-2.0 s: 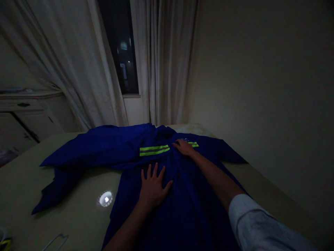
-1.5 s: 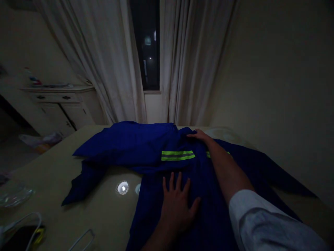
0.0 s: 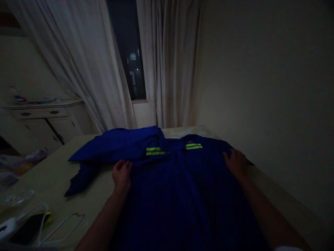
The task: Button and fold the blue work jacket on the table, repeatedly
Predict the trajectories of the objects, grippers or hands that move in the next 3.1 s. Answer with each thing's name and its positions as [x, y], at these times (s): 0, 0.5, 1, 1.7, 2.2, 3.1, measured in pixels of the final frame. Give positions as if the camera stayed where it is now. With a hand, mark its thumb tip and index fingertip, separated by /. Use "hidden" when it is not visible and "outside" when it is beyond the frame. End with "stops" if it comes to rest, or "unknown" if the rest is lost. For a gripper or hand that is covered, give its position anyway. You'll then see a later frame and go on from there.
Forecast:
blue work jacket with reflective stripes: [177, 185] [176, 187] [176, 188] [182, 188] [177, 178] [180, 176]
right hand: [222, 152]/[226, 150] [225, 156]/[229, 156] [225, 158]/[228, 157] [214, 155]/[216, 154] [204, 139]/[202, 137] [238, 155]/[245, 160]

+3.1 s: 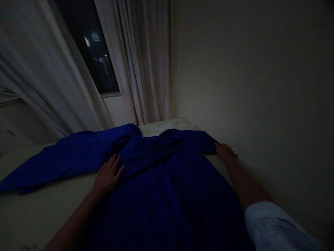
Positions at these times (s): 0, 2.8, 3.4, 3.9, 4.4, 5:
blue work jacket with reflective stripes: [162, 178] [155, 187] [155, 204] [152, 226] [148, 172] [185, 179]
left hand: [123, 169]/[120, 157] [122, 181]/[116, 163] outside outside [98, 191]/[92, 190] [138, 247]/[140, 244]
right hand: [216, 144]/[222, 148] [177, 150]/[180, 140] outside [261, 200]/[244, 194] [171, 197]/[168, 178] [169, 224]/[172, 190]

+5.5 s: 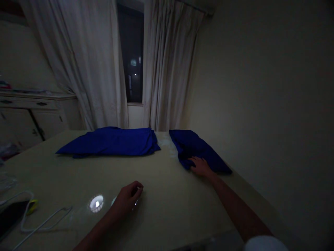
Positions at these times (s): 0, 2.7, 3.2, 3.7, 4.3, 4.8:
blue work jacket with reflective stripes: [196, 149] [207, 149] stops
blue work jacket with reflective stripes: [115, 142] [176, 193] [170, 183] [161, 182] [163, 184] [173, 185]
left hand: [143, 187]/[143, 191] [110, 208]/[118, 194] [150, 174]/[151, 168] [147, 172]/[149, 167] [146, 173]/[149, 170] [146, 174]/[150, 170]
right hand: [193, 167]/[189, 159] [253, 189]/[251, 184] [182, 150]/[186, 148] [141, 107]/[143, 101] [157, 144]/[157, 146] [221, 156]/[221, 154]

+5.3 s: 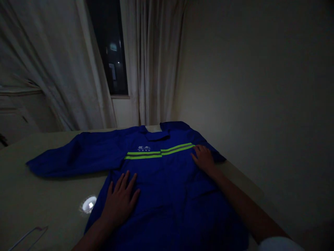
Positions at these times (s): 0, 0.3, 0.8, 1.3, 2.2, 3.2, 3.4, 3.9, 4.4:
left hand: [137, 189]/[136, 175] [136, 189]/[136, 176] [136, 189]/[137, 175] [136, 189]/[137, 175] [164, 165]/[165, 165] [163, 167]/[165, 165] stops
right hand: [191, 153]/[191, 148] [159, 144]/[160, 140] [159, 143]/[159, 137] [162, 154]/[162, 152] [171, 163]/[168, 163] stops

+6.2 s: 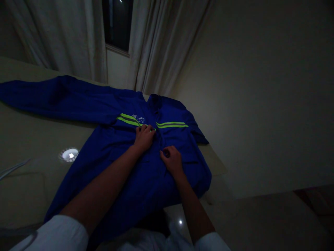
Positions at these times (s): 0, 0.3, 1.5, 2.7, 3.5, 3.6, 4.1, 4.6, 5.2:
left hand: [153, 135]/[157, 135] [156, 141]/[159, 142] [157, 146]/[156, 148] [158, 145]/[155, 148] [156, 145]/[155, 148] [156, 145]/[155, 148] [155, 144]/[155, 148] [155, 144]/[156, 148] [158, 143]/[156, 147]

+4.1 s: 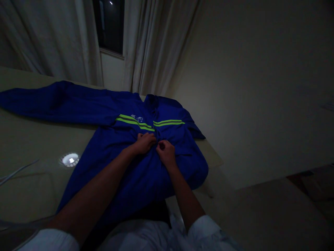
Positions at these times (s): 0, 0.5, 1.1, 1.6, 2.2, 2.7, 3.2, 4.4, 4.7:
left hand: [153, 142]/[154, 145] [154, 142]/[155, 145] [157, 141]/[155, 144] [158, 139]/[157, 141] [155, 145]/[158, 144] [156, 158]/[157, 160] [162, 159]/[159, 160] [166, 149]/[156, 155] [157, 139]/[156, 144]
right hand: [159, 146]/[157, 145] [159, 144]/[158, 145] [159, 144]/[158, 143] [161, 143]/[161, 141] [158, 162]/[159, 156] [163, 165]/[161, 164] [163, 163]/[163, 164] [164, 159]/[162, 159] [160, 146]/[160, 145]

